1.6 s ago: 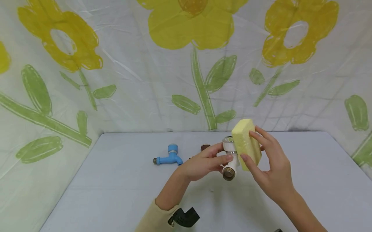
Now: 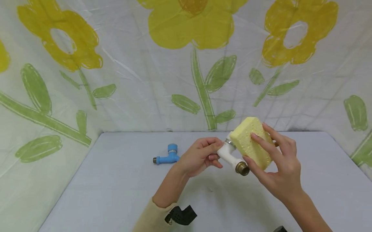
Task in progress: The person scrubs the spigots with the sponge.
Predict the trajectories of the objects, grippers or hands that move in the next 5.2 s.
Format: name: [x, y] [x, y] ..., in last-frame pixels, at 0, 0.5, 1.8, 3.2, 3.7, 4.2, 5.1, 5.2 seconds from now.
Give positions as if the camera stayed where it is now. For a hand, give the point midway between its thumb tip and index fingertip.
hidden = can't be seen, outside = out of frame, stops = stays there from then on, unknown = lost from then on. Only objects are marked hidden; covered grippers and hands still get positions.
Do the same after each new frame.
white plastic spigot: [229, 155] [230, 156] [228, 143] [239, 146] [237, 142] stops
yellow sponge: [253, 143] [253, 143] [257, 143] [264, 147] [268, 151] [257, 145] [262, 142] [260, 143]
left hand: [221, 148] [222, 148] [223, 145] [232, 153] [228, 146] stops
right hand: [248, 148] [248, 149] [251, 147] [260, 142] [265, 142] [256, 140] [261, 138] [258, 141]

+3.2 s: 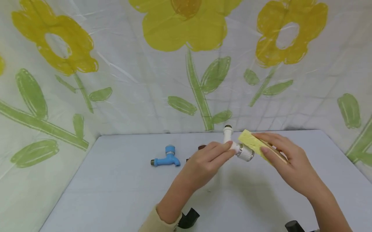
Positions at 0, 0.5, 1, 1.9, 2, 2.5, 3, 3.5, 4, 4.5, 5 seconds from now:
white plastic spigot: [234, 146] hidden [229, 136] [230, 139] [226, 139] [226, 142] [227, 144] [230, 149] [228, 154] [241, 158] [246, 156]
yellow sponge: [259, 146] [263, 150] [251, 145] [256, 141] [254, 142] [258, 140] [256, 141] [259, 141] [254, 142] [259, 138] [278, 135]
left hand: [228, 153] [224, 146] [224, 143] [223, 145] [223, 144] [226, 149] [225, 148] [227, 149] [218, 134] [229, 143] [245, 160]
right hand: [255, 142] [260, 141] [251, 139] [256, 137] [253, 141] [258, 138] [255, 143] [258, 142] [254, 141] [259, 134] [276, 132]

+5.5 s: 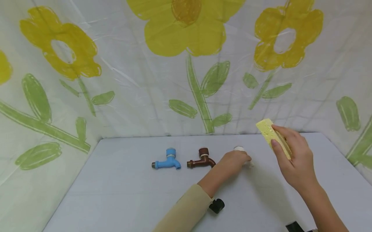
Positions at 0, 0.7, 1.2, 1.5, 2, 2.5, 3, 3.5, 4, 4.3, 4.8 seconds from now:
white plastic spigot: [242, 155] [242, 160] [239, 165] [239, 165] [239, 165] [239, 165] [239, 165] hidden hidden hidden hidden
yellow sponge: [273, 139] [268, 139] [265, 138] [256, 136] [233, 138] [218, 151] [218, 152] [223, 148] stops
brown spigot: [203, 160] [203, 160] [203, 160] [203, 160] [201, 163] [199, 161] [198, 153] [196, 148] [195, 147] [197, 148] [198, 148]
left hand: [244, 163] [241, 162] [214, 156] [200, 155] [196, 163] [196, 165] [196, 157] [196, 152] [198, 151] [200, 151] [202, 152]
right hand: [271, 134] [267, 136] [263, 135] [253, 134] [229, 138] [214, 149] [214, 152] [217, 149] [218, 149] [220, 149] [218, 151]

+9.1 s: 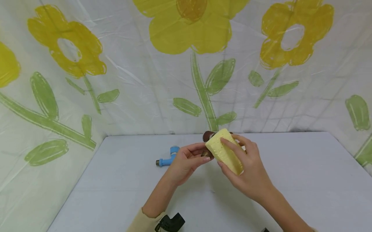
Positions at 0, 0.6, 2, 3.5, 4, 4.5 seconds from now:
yellow sponge: [224, 151] [226, 151] [226, 153] [232, 150] [235, 150] [240, 147]
brown spigot: [208, 146] [206, 148] [204, 148] [210, 167] [209, 168] [209, 162]
left hand: [208, 152] [209, 152] [203, 140] [210, 163] [210, 160] [201, 150]
right hand: [217, 151] [219, 152] [218, 153] [228, 146] [229, 147] [234, 144]

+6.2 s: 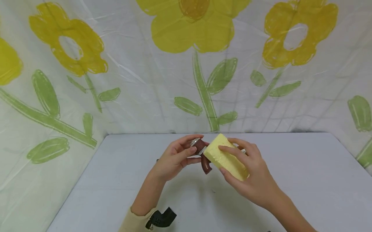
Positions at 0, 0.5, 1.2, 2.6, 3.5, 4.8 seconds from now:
brown spigot: [203, 155] [204, 155] [203, 154] [203, 154] [202, 154] [207, 147]
right hand: [220, 159] [219, 161] [218, 166] [222, 166] [224, 164] [224, 156]

